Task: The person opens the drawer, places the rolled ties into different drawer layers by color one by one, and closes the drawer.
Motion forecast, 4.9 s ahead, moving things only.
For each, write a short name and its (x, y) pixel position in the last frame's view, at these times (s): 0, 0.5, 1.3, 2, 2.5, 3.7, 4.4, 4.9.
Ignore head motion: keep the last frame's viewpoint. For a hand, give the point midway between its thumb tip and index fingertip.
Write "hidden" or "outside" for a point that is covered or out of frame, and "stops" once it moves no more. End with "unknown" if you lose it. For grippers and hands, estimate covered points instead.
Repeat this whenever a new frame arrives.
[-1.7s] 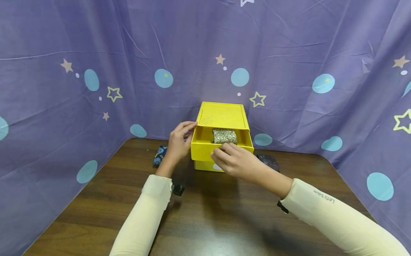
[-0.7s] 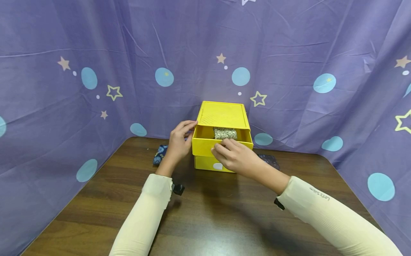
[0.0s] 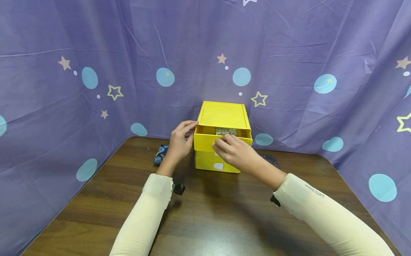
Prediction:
right hand: (211, 145) (211, 143) (211, 140) (211, 138) (211, 136) (208, 147) (207, 155) (209, 153)

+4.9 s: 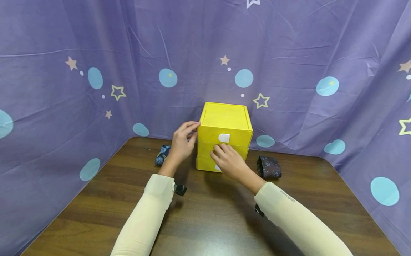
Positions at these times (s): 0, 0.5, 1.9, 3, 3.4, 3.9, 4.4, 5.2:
yellow drawer with white handle: (222, 153) (222, 153) (222, 154) (222, 158) (222, 159) (222, 161) stops
right hand: (211, 154) (213, 153) (213, 153) (214, 157) (213, 158) (213, 160) stops

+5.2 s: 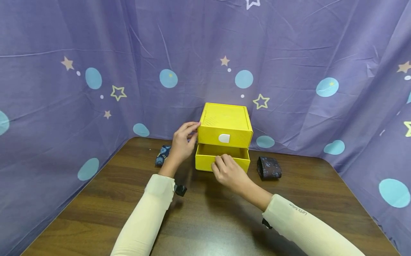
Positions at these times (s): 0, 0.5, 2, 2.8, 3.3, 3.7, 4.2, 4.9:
yellow drawer with white handle: (222, 164) (222, 166) (222, 171) (222, 175) (222, 177) (222, 179) (222, 181) (222, 184)
right hand: (213, 163) (212, 165) (212, 171) (211, 175) (211, 177) (211, 179) (211, 182) (211, 185)

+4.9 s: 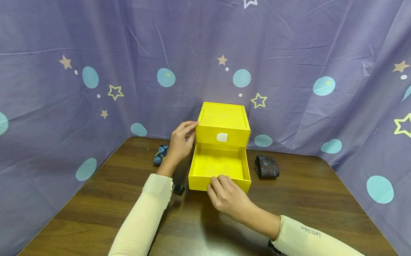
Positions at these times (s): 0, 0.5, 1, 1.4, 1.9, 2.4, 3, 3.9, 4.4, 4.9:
right hand: (208, 184) (208, 188) (205, 187) (212, 180) (234, 165) (254, 157) (260, 162) (261, 169) (258, 168) (261, 168)

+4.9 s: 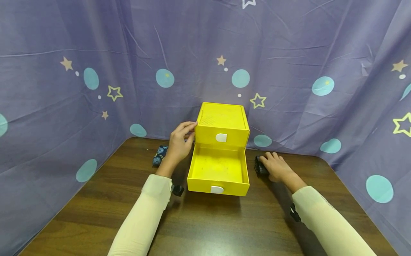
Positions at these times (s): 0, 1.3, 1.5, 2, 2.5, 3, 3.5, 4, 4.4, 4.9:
dark brown floral rolled tie: (265, 166) (266, 158) (267, 154) (270, 149) (269, 148) (264, 154) (252, 159) (238, 159) (231, 158) (226, 157)
right hand: (261, 168) (261, 159) (262, 157) (267, 153) (267, 153) (263, 157) (250, 163) (239, 162) (231, 161) (222, 161)

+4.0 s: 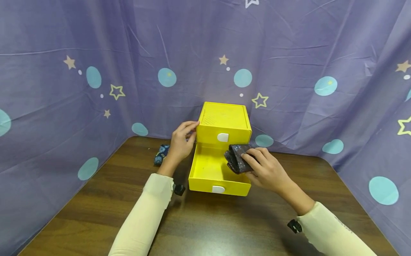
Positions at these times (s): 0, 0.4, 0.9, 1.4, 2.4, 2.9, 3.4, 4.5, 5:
dark brown floral rolled tie: (240, 159) (233, 158) (228, 157) (226, 159) (227, 165) stops
right hand: (240, 162) (232, 161) (224, 160) (221, 161) (219, 174) (219, 170) (216, 165) (204, 190) (205, 192)

